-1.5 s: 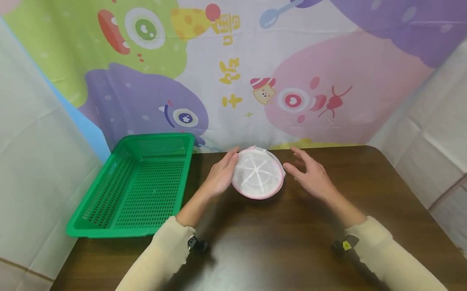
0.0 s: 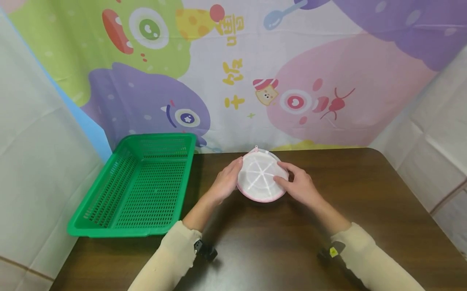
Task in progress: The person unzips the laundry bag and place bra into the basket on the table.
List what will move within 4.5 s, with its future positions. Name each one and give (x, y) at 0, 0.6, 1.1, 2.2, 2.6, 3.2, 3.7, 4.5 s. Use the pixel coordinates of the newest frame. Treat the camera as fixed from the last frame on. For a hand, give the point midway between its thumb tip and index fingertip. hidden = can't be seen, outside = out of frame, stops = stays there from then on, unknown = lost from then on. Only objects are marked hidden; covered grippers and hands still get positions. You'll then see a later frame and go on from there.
white mesh laundry bag with pink trim: (262, 175) (267, 178) (273, 178) (277, 185) stops
left hand: (241, 159) (245, 161) (248, 164) (248, 178) (246, 173) (248, 172) (248, 175) (245, 171)
right hand: (272, 168) (275, 168) (280, 169) (280, 168) (283, 166) (285, 170) (282, 167) (285, 164)

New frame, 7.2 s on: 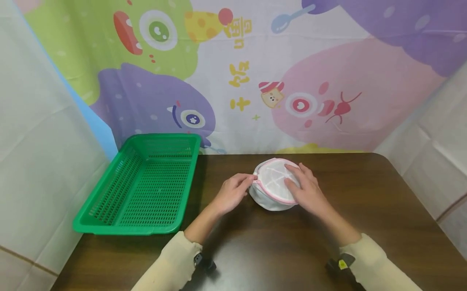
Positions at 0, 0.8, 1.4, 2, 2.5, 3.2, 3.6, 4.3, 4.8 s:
left hand: (252, 177) (254, 172) (252, 177) (255, 171) (253, 176) (257, 172) (256, 173) (254, 173) (255, 167)

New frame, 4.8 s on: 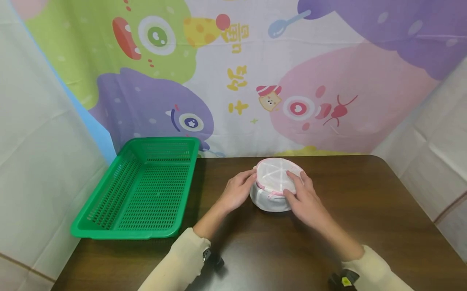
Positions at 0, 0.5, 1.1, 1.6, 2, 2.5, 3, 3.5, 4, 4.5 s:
white mesh laundry bag with pink trim: (277, 184) (275, 186) (275, 185) (275, 186) (271, 186) stops
left hand: (253, 170) (251, 176) (247, 172) (252, 171) (248, 173) (243, 176) (242, 176) (248, 180) (250, 183) (253, 186)
right hand: (281, 179) (279, 177) (283, 176) (281, 180) (278, 178) (273, 176) (276, 172) (278, 175) (278, 179) (275, 188)

